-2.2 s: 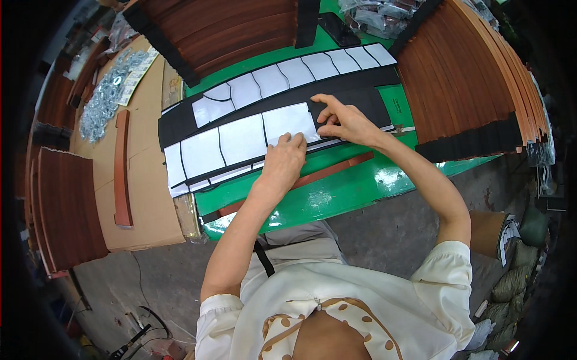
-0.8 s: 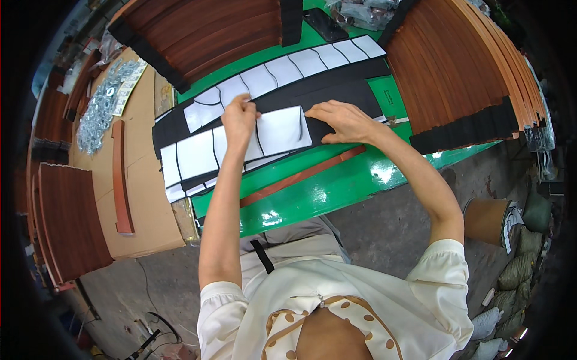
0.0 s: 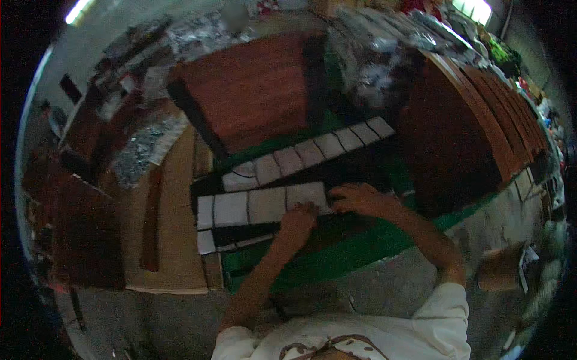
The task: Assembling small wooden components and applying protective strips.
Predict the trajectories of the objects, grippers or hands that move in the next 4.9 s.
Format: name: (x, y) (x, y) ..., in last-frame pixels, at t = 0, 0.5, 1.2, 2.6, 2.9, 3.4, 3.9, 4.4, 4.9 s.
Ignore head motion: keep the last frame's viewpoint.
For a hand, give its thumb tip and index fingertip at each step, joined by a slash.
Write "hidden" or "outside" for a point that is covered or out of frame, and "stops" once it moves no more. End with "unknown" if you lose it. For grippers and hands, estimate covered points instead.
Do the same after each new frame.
small black foam pad: (333, 200) (389, 209) (321, 305) hidden hidden hidden (488, 349) (419, 349) (393, 276)
left hand: (306, 222)/(307, 211) (299, 226)/(296, 218) (275, 279)/(270, 264) (282, 300)/(282, 288) (280, 302)/(283, 289) (289, 303)/(293, 290) (311, 302)/(317, 289) (316, 305)/(323, 293) (303, 291)/(308, 274)
right hand: (335, 209)/(329, 200) (377, 204)/(377, 201) (307, 284)/(306, 276) (296, 299)/(295, 289) (296, 303)/(296, 292) (302, 297)/(302, 285) (453, 334)/(469, 315) (367, 332)/(387, 311) (376, 284)/(384, 266)

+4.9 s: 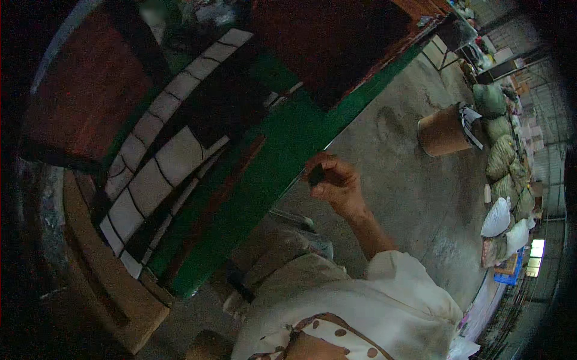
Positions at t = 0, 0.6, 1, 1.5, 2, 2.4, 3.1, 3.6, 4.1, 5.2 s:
small black foam pad: (316, 175) (283, 158) (252, 158) (246, 164) stops
wooden slat with black-padded end: (212, 206) (206, 216) (201, 225) stops
left hand: (246, 241)/(234, 221) (211, 222)/(202, 206) (241, 178)/(228, 168) (243, 177)/(232, 169) (242, 176)/(231, 166) (244, 175)/(233, 165) (241, 173)/(231, 163) (241, 174)/(231, 165) stops
right hand: (314, 192)/(312, 167) (290, 168)/(281, 153) (264, 157)/(249, 150) (258, 160)/(244, 157) (258, 159)/(246, 154) (258, 157)/(246, 154) (256, 158)/(243, 153) (255, 154)/(241, 151) (257, 160)/(243, 152) (259, 154)/(252, 150)

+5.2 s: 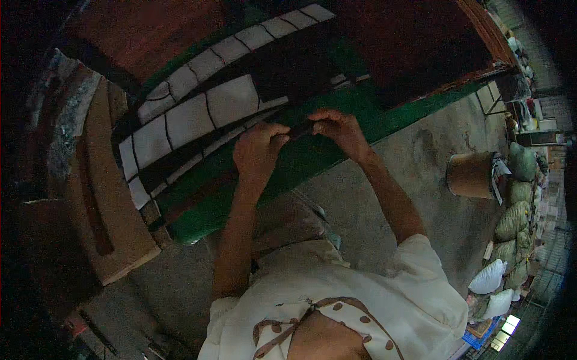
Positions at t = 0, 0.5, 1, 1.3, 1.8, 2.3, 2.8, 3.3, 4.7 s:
small black foam pad: (301, 129) (302, 129) (303, 128) (300, 129) (300, 128) (298, 130) (277, 130) (280, 132) (282, 129)
wooden slat with black-padded end: (230, 175) (230, 175) (229, 176) (228, 177) (228, 176) (227, 176) (213, 178) stops
left hand: (287, 139)/(284, 129) (288, 143)/(283, 132) (291, 142)/(283, 131) (291, 142)/(283, 131) (289, 142)/(281, 129) (286, 141)/(282, 130) (264, 144)/(271, 136) (268, 144)/(272, 132) (277, 134)/(271, 124)
right hand: (314, 126)/(307, 120) (314, 127)/(307, 119) (314, 128)/(309, 119) (314, 127)/(308, 119) (313, 126)/(307, 120) (311, 129)/(305, 119) (277, 135)/(285, 120) (285, 127)/(288, 121) (293, 121)/(291, 115)

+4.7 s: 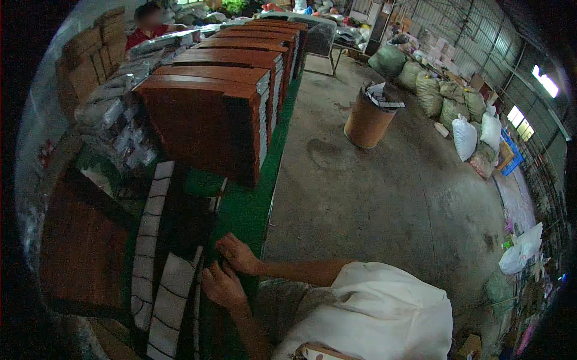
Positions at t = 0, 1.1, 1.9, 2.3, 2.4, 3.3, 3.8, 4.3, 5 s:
right hand: (221, 249)/(217, 246) (223, 246)/(219, 247) (225, 244)/(219, 243) (230, 251)/(218, 249) (230, 251)/(219, 248) (232, 246)/(221, 243) (230, 241)/(225, 239) (231, 246)/(230, 239) (228, 259)/(217, 258)

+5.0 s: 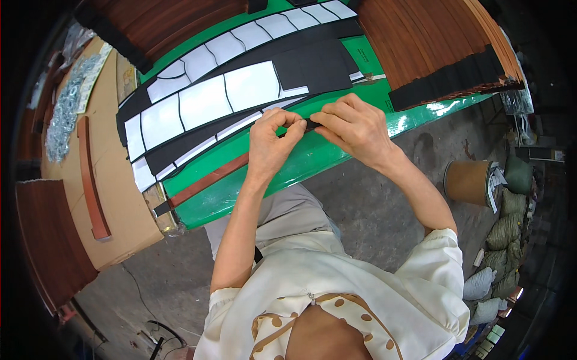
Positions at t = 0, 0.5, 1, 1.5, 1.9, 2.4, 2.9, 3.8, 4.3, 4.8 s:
small black foam pad: (309, 125) (334, 107) (316, 123) (313, 123) (314, 123) (312, 123) (315, 122) (319, 121) (325, 117) (334, 119)
left hand: (302, 125)/(298, 127) (304, 120)/(298, 110) (306, 133)/(301, 124) (308, 133)/(301, 124) (308, 134)/(303, 122) (309, 132)/(304, 120) (309, 132)/(306, 121) (308, 132)/(307, 120) (307, 137)/(316, 121) (266, 166)/(262, 145)
right hand: (323, 130)/(319, 118) (342, 114)/(338, 104) (330, 126)/(323, 115) stops

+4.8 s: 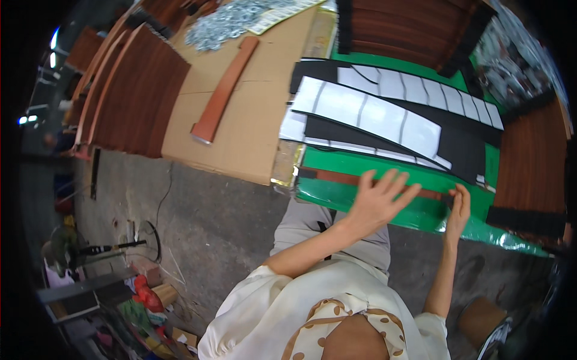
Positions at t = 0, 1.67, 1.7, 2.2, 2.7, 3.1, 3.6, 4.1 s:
curved reddish wooden slat: (224, 88) (380, 198) (384, 196) (379, 187) (377, 183) (378, 183) (377, 188) (377, 188)
curved reddish wooden slat: hidden hidden hidden hidden (102, 84) (111, 74) (291, 77) (383, 179)
left hand: (397, 198)/(410, 183) (317, 180)/(320, 171) (311, 169)/(313, 160) (317, 213)/(320, 167) (134, 112)/(116, 100) (110, 103)/(99, 103) (250, 153)/(278, 151) (311, 175)/(304, 157)
right hand: (460, 195)/(457, 187) (399, 207)/(389, 185) (402, 208)/(392, 183) (395, 212)/(390, 176) (400, 208)/(393, 172) (399, 209)/(395, 172) (373, 178)/(387, 138) (420, 197)/(419, 177)

